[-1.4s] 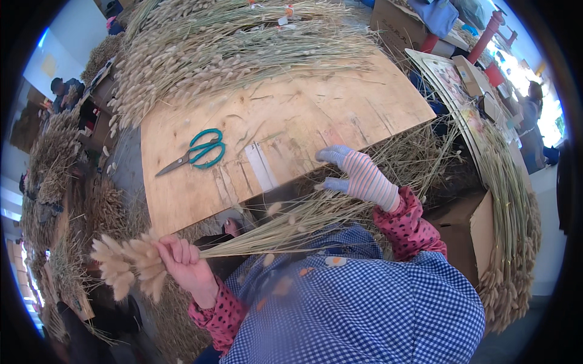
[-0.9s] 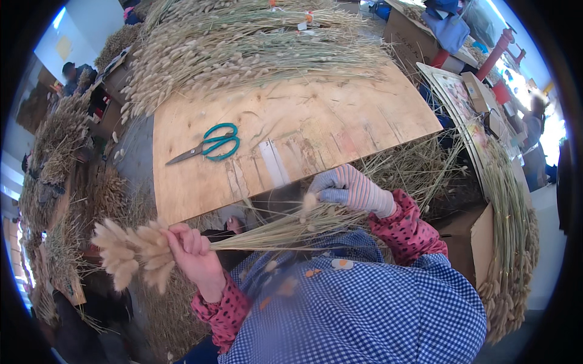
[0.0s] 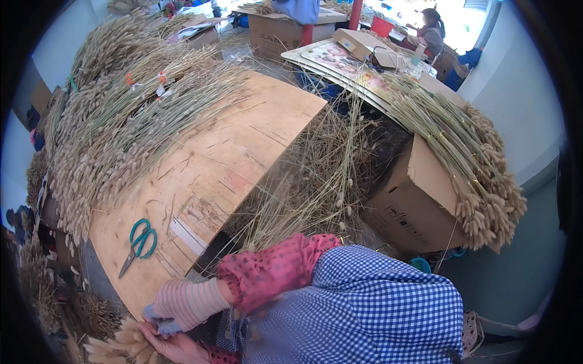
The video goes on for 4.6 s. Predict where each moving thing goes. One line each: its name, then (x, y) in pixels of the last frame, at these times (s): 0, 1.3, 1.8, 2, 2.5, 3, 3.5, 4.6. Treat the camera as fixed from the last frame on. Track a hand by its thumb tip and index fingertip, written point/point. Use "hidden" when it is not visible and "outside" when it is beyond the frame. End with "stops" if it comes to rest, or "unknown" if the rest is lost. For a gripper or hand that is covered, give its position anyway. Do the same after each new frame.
bunch of dried bunny tail grass: (134, 342) (165, 327) (170, 337) (171, 340) outside outside (137, 342) (128, 335)
few thin dried grass stalks: (351, 150) (351, 150) (354, 145) (360, 152) (351, 155) (322, 61) (194, 138) (222, 125)
left hand: (135, 327)/(143, 322) (118, 344)/(129, 346) (130, 356)/(138, 357) (130, 359)/(138, 359) (135, 355)/(148, 359) outside (136, 326)/(147, 332) (120, 315)/(143, 325)
right hand: (165, 329)/(168, 318) (367, 154)/(359, 148) (361, 144)/(361, 138) (360, 125)/(370, 124) (356, 114)/(356, 122) (355, 28)/(352, 28) (212, 116)/(214, 124) (195, 298)/(194, 289)

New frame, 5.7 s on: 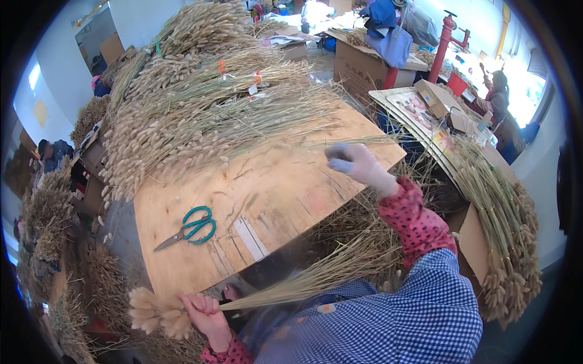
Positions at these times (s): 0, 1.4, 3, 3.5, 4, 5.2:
bunch of dried bunny tail grass: (173, 315) (186, 270) (136, 317) (164, 249) (174, 233) (154, 265)
few thin dried grass stalks: (319, 146) (227, 187) (353, 148) (251, 179) (246, 194) (265, 191)
left hand: (175, 296)/(195, 309) (205, 249)/(215, 242) (141, 295)/(144, 291) (187, 226)/(200, 212) (206, 214)/(209, 206) (170, 232)/(177, 245)
right hand: (330, 166)/(329, 157) (262, 189)/(263, 191) (372, 152)/(374, 155) (280, 177)/(284, 176) (271, 189)/(274, 184) (292, 181)/(297, 179)

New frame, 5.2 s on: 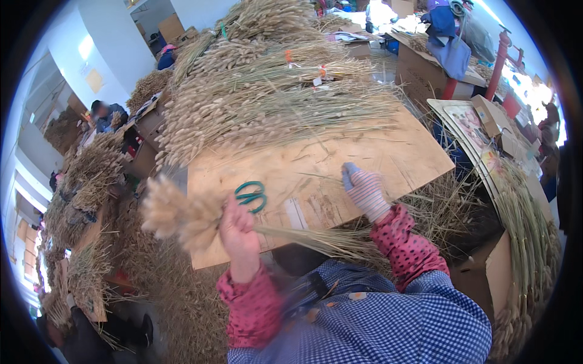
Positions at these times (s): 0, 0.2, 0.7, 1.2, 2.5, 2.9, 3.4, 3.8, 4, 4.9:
bunch of dried bunny tail grass: (200, 224) (177, 244) (177, 248) (178, 247) (192, 241) (191, 233) (161, 255) (141, 290) (149, 282) (185, 258)
few thin dried grass stalks: (319, 177) (367, 159) hidden hidden hidden hidden hidden hidden hidden hidden
left hand: (224, 196)/(228, 210) (191, 222)/(196, 233) (195, 229)/(197, 231) (202, 233)/(205, 226) (206, 225)/(220, 231) (216, 216)/(226, 213) (171, 242)/(184, 255) (145, 274)/(156, 285) (155, 269)/(162, 276) (201, 241)/(210, 252)
right hand: (345, 172)/(350, 172) (390, 158)/(395, 160) (320, 162)/(318, 143) (236, 236)/(232, 232) (359, 141)/(358, 138) (247, 220)/(254, 218) (366, 170)/(365, 166) (421, 144)/(427, 148) (405, 139)/(410, 140) (276, 138)/(277, 137)

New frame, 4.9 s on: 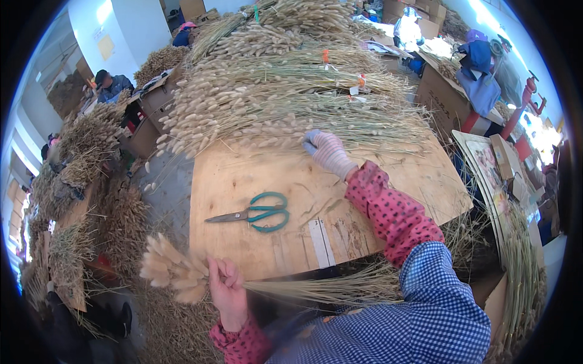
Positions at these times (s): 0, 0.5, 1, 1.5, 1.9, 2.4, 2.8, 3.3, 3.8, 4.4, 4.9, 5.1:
bunch of dried bunny tail grass: (189, 276) (189, 283) (194, 279) (192, 281) (232, 266) (244, 276) (256, 278) (250, 272) (258, 260) (258, 255) (270, 257) (274, 261)
left hand: (210, 257)/(221, 272) (204, 265)/(212, 282) (218, 264)/(221, 278) (228, 275)/(238, 290) (252, 271)/(275, 275) (269, 285)/(275, 304) (284, 279)/(291, 285) (277, 268)/(273, 253) (277, 264)/(274, 250) (285, 263)/(285, 251) (294, 267)/(296, 259) (295, 268)/(302, 268)
right hand: (306, 146)/(307, 145) (373, 191)/(372, 188) (460, 187)/(461, 185) (281, 309)/(279, 291) (311, 298)/(315, 293) (348, 306)/(350, 294) (343, 301)/(335, 284) (270, 308)/(265, 267) (263, 307)/(270, 268) (273, 285)/(271, 271) (307, 278)/(309, 244) (309, 257)/(305, 220)

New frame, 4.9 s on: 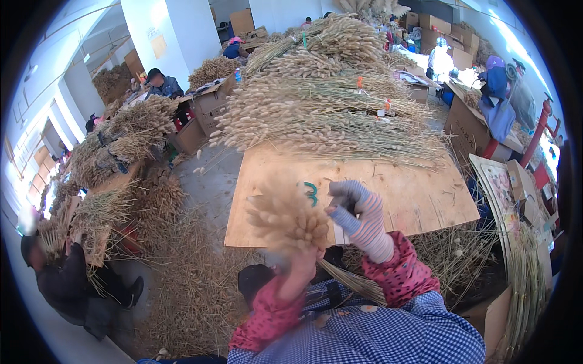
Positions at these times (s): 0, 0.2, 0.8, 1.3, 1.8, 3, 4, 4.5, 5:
bunch of dried bunny tail grass: (297, 226) (300, 223) (290, 213) (288, 220) (290, 228) (283, 223) (281, 225) (282, 220) (289, 215)
left hand: (315, 237)/(318, 232) (316, 230)/(322, 234) (310, 219)/(322, 216) (300, 232)/(300, 219) (293, 238)/(288, 219) (297, 227)/(289, 216) (300, 231)/(291, 219) (300, 226)/(299, 218) (316, 228)/(312, 218)
right hand: (325, 211)/(329, 189) (328, 202)/(328, 179) (325, 250)/(325, 257) (325, 255)/(329, 256) (324, 255)/(324, 232) (310, 230)/(307, 207) (310, 221)/(303, 209) (300, 216)/(300, 210) (289, 211)/(279, 176)

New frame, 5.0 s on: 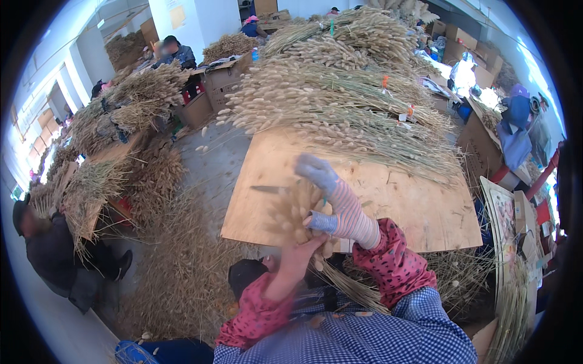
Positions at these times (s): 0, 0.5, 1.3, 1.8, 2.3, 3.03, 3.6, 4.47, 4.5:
bunch of dried bunny tail grass: (299, 218) (294, 231) (293, 210) (308, 211) (293, 209) (287, 227) (292, 218) stops
left hand: (325, 235)/(321, 222) (315, 244)/(322, 233) (303, 216)/(304, 202) (345, 241)/(347, 225) (316, 210)/(318, 234) (313, 239)/(330, 230) (311, 240)/(314, 242) (306, 242)/(307, 237) (306, 243)/(308, 238)
right hand: (302, 217)/(297, 175) (284, 213)/(272, 208) (322, 269)/(321, 253) (340, 249)/(336, 261) (353, 282)/(355, 285) (331, 282)/(325, 258) (328, 251)/(328, 258) (330, 245)/(330, 241) (328, 246)/(328, 243)

